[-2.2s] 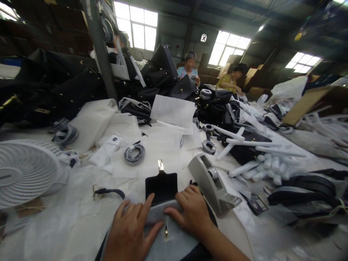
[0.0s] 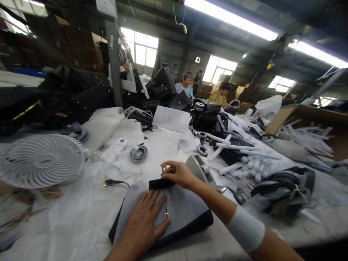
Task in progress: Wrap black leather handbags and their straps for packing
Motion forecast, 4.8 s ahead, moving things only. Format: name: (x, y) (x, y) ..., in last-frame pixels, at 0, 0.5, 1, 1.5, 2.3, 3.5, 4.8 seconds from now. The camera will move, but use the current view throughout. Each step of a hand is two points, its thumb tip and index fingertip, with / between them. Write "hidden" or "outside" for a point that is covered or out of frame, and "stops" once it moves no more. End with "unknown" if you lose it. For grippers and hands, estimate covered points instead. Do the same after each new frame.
left hand: (165, 219)/(166, 198) (164, 221)/(163, 207) (156, 220)/(159, 211) (166, 223)/(169, 213) (164, 229)/(170, 210) (164, 221)/(169, 211) (126, 211)/(124, 190)
right hand: (162, 177)/(159, 167) (171, 209)/(161, 208) (169, 222)/(161, 215) (176, 219)/(168, 203) (192, 232)/(190, 232) (168, 217)/(166, 219) (200, 205)/(202, 188)

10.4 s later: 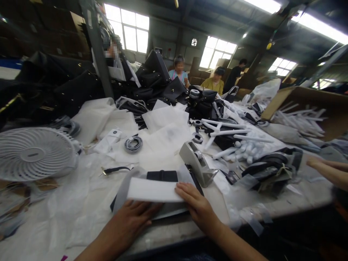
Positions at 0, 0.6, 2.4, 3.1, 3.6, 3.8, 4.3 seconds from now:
white rectangular foam pad: (156, 191) (157, 200) (162, 199) (166, 196) stops
left hand: (150, 217)/(162, 202) (149, 220)/(155, 205) unknown
right hand: (190, 198)/(177, 188) (184, 202)/(171, 198) (175, 211)/(163, 203) (200, 201)/(198, 196) (205, 206)/(196, 202) (208, 213)/(198, 206) (185, 224)/(181, 208)

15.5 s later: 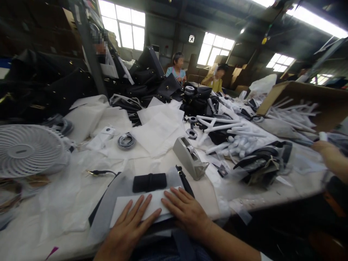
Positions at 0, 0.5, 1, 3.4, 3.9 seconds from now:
black leather handbag with gold clasp: (145, 203) (152, 205) (152, 205) (152, 205) (151, 209)
thin translucent wrapping sheet: (141, 202) (150, 205) (150, 205) (150, 205) (149, 199)
white rectangular foam pad: (147, 207) (152, 205) (152, 205) (152, 205) (162, 197)
white foam tube: hidden hidden hidden (242, 223) outside
right hand: (172, 220)/(163, 202) (192, 254)/(185, 236) (191, 236)/(177, 230) (247, 244)/(224, 230) (217, 259)/(199, 246)

